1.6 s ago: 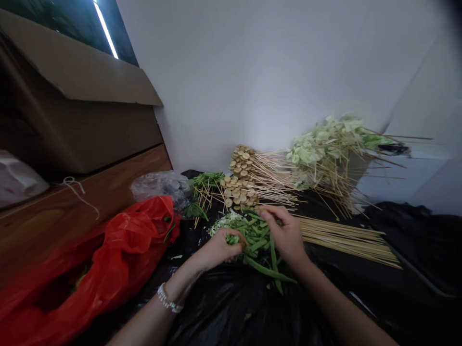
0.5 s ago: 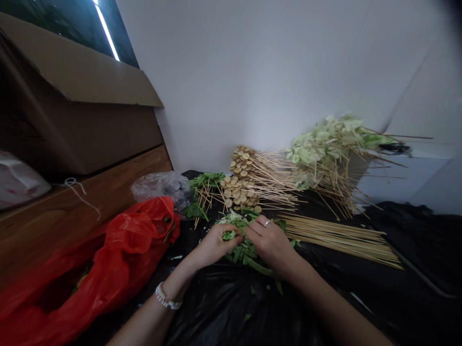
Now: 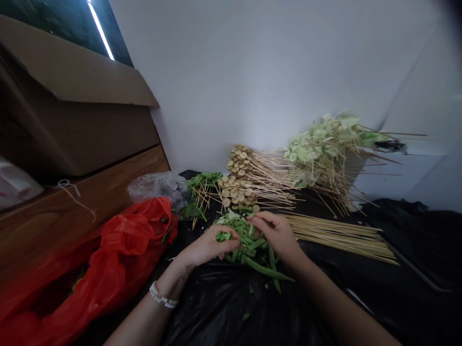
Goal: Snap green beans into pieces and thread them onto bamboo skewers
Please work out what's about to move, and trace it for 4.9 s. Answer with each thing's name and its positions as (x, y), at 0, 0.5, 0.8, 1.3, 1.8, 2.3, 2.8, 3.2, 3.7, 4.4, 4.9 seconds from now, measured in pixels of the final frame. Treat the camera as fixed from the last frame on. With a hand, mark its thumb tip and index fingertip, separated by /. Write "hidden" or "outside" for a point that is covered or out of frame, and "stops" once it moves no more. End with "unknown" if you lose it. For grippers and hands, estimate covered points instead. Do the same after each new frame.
green bean pod: (250, 229) (245, 226) (234, 240) hidden hidden hidden hidden hidden hidden hidden hidden
long green bean pod: (274, 263) (274, 263) (274, 263) (273, 264) (268, 255) (243, 223) (243, 233) (241, 234) (240, 231) (273, 223) (259, 220)
handful of green bean pieces: (224, 235) (224, 230) (224, 231) (218, 239) (218, 241) (218, 226) (231, 241) (222, 234) (221, 232) (228, 245) (226, 235)
left hand: (244, 247)/(241, 251) (243, 235)/(240, 235) (243, 232)/(241, 229) (228, 225)/(228, 217) (229, 220)/(228, 218) (236, 223)/(238, 223) (243, 237)/(248, 237) (242, 236)/(241, 240) (238, 230)/(236, 233) (247, 261)/(245, 257) (247, 236)/(246, 242)
right hand: (252, 220)/(247, 221) (249, 223)/(251, 220) (257, 219)/(256, 223) (270, 237)/(273, 242) (258, 232)/(262, 238) (253, 226)/(247, 223) (248, 234)/(249, 238) (246, 236)/(242, 239) (244, 230)/(237, 231) (287, 195)/(285, 198) (274, 205)/(275, 198)

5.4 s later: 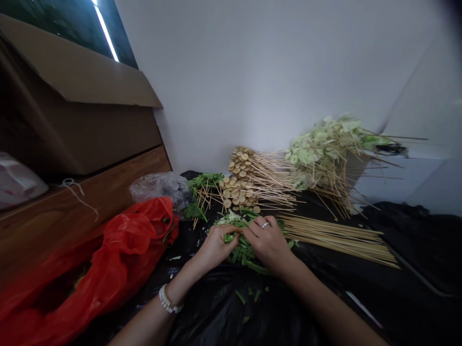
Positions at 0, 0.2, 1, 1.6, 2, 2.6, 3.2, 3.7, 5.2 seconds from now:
long green bean pod: (242, 231) (241, 231) (283, 213) (248, 241) (250, 226) (254, 221) (235, 232) (237, 233) hidden
handful of green bean pieces: (229, 237) (227, 236) (227, 267) (228, 240) (227, 235) (215, 235) (219, 227) (223, 231) (217, 234)
left hand: (239, 235)/(245, 236) (236, 236)/(243, 237) (234, 291)/(241, 299) (249, 243)/(246, 247) (247, 238)/(242, 242) (224, 213)/(222, 220) (237, 223)/(234, 225) (243, 235)/(238, 238) (228, 214)/(230, 219)
right hand: (245, 233)/(246, 234) (245, 235)/(244, 237) (304, 194)/(305, 195) (256, 215)/(257, 215) (257, 214)/(260, 216) (263, 211)/(266, 213) (238, 235)/(238, 239) (242, 238)/(248, 251) (247, 226)/(240, 226)

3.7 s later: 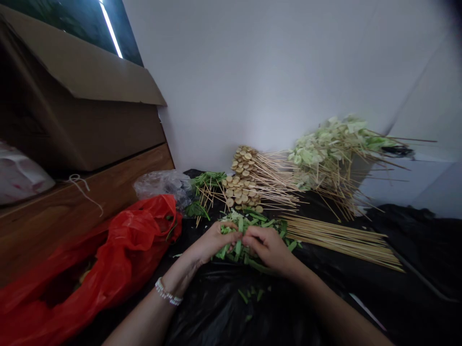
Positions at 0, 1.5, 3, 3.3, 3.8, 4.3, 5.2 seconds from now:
short green bean pod: (292, 247) (292, 247) (292, 247) (286, 254) (267, 234) (251, 231) (261, 224)
left hand: (247, 234)/(241, 237) (232, 213)/(233, 218) (236, 223)/(243, 225) (235, 222)/(242, 225) (245, 233)/(253, 227) (249, 239)/(252, 245) (249, 231)/(249, 239)
right hand: (246, 237)/(252, 250) (251, 225)/(244, 225) (291, 235)/(283, 238) (293, 251)/(286, 251) (272, 240)/(269, 244) (254, 239)/(253, 243) (269, 209)/(268, 211)

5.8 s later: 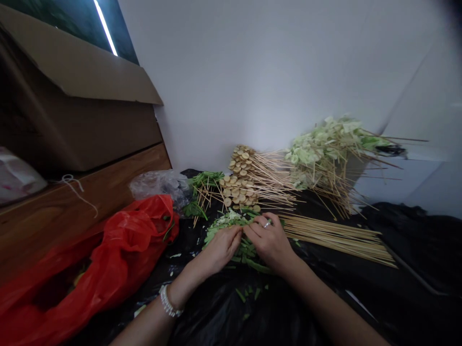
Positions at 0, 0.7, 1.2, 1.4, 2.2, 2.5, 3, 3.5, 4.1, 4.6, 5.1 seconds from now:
short green bean pod: (243, 228) (256, 220) hidden hidden hidden hidden hidden hidden hidden hidden hidden
curved green bean pod: (261, 268) (261, 268) (256, 266) (252, 248) (245, 237) (242, 233) (268, 229) (257, 224) (246, 233) (250, 228) (243, 232)
left hand: (242, 233)/(242, 242) (225, 219)/(232, 223) (233, 220)/(232, 231) (236, 219)/(239, 232) (242, 242)/(246, 247) (239, 234)/(239, 245) (231, 226)/(236, 228) (248, 234)/(249, 246) (245, 235)/(237, 247) (231, 215)/(238, 224) (244, 237)/(242, 245)
right hand: (247, 231)/(244, 232) (258, 223)/(252, 216) (257, 266)/(261, 268) (255, 251)/(253, 256) (252, 239)/(252, 243) (247, 235)/(244, 238) (277, 203)/(277, 204) (269, 210)/(268, 204) (248, 236)/(250, 242) (259, 216)/(258, 216) (250, 238)/(246, 239)

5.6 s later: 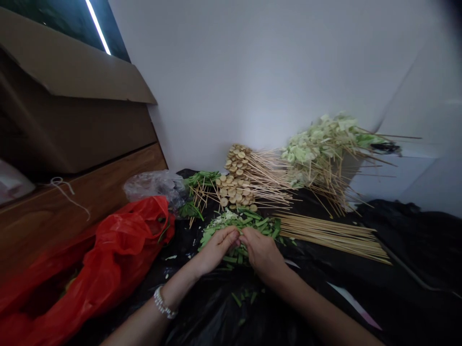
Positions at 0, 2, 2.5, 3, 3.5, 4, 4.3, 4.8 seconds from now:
black plastic sheet: (238, 308) (238, 308) (240, 318) (239, 294) (289, 323) (303, 317) (297, 306) (289, 308)
left hand: (242, 231)/(236, 244) (228, 203)/(230, 197) (198, 236)/(199, 245) (185, 271)/(183, 274) (290, 263)/(293, 263) (273, 262)/(274, 252) (274, 264)/(275, 264) (275, 264)/(275, 261)
right hand: (243, 236)/(242, 246) (342, 288)/(328, 288) (304, 290)/(296, 276) (318, 274)/(312, 259) (360, 301)/(353, 294) (354, 267)/(349, 268) (325, 256)/(320, 252) (315, 252)/(305, 249)

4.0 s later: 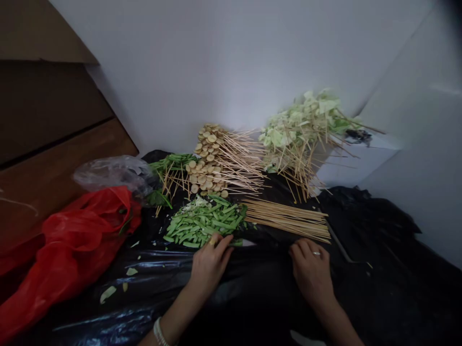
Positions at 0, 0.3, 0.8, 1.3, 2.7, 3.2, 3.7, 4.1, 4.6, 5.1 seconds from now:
black plastic sheet: (244, 293) (240, 286) (234, 287) (223, 278) (211, 275) stops
bamboo skewer: hidden hidden hidden hidden hidden (262, 216) (253, 200) (227, 204) (223, 208) (227, 206)
green bean piece: hidden hidden hidden hidden hidden hidden hidden (214, 220) (200, 203) (199, 208)
left hand: (230, 249)/(232, 240) (229, 253)/(231, 250) (232, 250)/(234, 247) (216, 227)/(218, 220) unknown
right hand: (296, 251)/(292, 252) (275, 243)/(273, 239) (268, 239)/(261, 236) (273, 270)/(261, 271) (275, 233)/(266, 229) (268, 222)/(266, 226) (259, 205)/(258, 207) (232, 208)/(230, 205) (233, 215)/(225, 208) (236, 212)/(230, 206)

